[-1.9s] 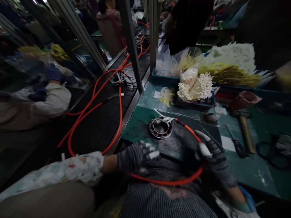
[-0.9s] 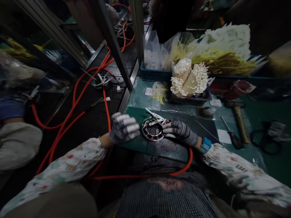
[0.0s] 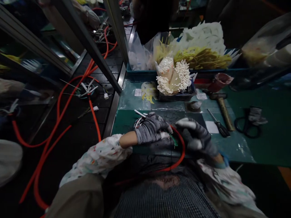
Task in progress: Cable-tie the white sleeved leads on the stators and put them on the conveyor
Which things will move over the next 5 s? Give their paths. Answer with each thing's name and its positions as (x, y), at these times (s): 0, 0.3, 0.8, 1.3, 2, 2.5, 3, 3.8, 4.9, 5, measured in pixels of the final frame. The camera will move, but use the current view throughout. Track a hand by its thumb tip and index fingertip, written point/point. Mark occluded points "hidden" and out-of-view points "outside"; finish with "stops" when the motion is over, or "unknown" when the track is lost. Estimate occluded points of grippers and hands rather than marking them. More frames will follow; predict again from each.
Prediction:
stator with white sleeved leads and orange cable: (145, 126) (146, 126) (145, 126) (146, 128) (144, 128) (145, 127) (147, 127) (148, 130) (150, 134) (155, 134)
green curved circuit board: (174, 142) (174, 134) (175, 120) (165, 118) (164, 123) (163, 126) (168, 120) hidden hidden hidden
yellow curved insulation piece: hidden hidden hidden hidden hidden (133, 92) (152, 134) hidden hidden hidden
left hand: (168, 134)/(170, 132) (169, 131)/(170, 117) (161, 133)/(167, 125) (157, 125)/(159, 126) (148, 96)/(142, 97) (130, 100)/(131, 93) (147, 141)/(152, 134) (146, 142)/(145, 117) (148, 145)/(145, 125) (151, 145)/(152, 126)
right hand: (179, 134)/(174, 121) (176, 142)/(170, 140) (177, 120)/(174, 121) (168, 114)/(160, 117) (154, 128)/(152, 126) (163, 124)/(160, 123) (168, 117)/(163, 121) (144, 140)/(142, 135) (158, 144)/(150, 140) (155, 138)/(156, 124)

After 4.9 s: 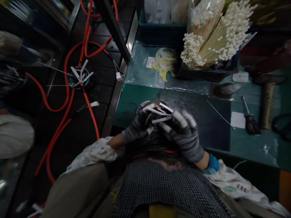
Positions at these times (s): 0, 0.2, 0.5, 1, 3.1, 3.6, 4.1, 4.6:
stator with white sleeved leads and orange cable: (158, 117) (164, 118) (165, 118) (166, 117) (162, 104) stops
green curved circuit board: hidden hidden hidden (159, 124) (164, 114) (165, 114) hidden hidden
white cable tie: hidden hidden hidden hidden hidden (168, 123) (165, 116) (164, 117)
left hand: (154, 127)/(154, 106) (157, 128)/(164, 108) (162, 129)/(165, 110) (166, 126)/(161, 106) (166, 118)/(165, 115) stops
right hand: (165, 128)/(157, 123) (163, 122)/(167, 106) (164, 123)/(172, 104) (174, 124)/(169, 114) unknown

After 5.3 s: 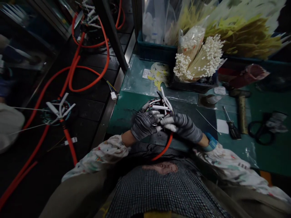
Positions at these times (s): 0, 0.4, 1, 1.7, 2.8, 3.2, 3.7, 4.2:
stator with white sleeved leads and orange cable: (159, 113) (159, 112) (157, 111) (155, 113) (153, 113) stops
green curved circuit board: hidden hidden (158, 122) (163, 116) (161, 116) stops
white cable tie: (160, 125) (163, 123) (154, 123) (151, 125) hidden hidden hidden hidden
white cable tie: hidden hidden hidden (186, 78) (160, 134) (157, 127) (160, 111) (156, 121)
left hand: (162, 125)/(162, 120) (161, 123)/(163, 120) (145, 119)/(153, 118) (151, 125)/(152, 121) (154, 127)/(153, 121) stops
right hand: (161, 125)/(159, 123) (158, 130)/(156, 131) (161, 112)/(162, 101) (174, 83)/(175, 77) (173, 143)/(164, 146) (153, 119)/(153, 116) (154, 122)/(152, 121) (153, 130)/(153, 128)

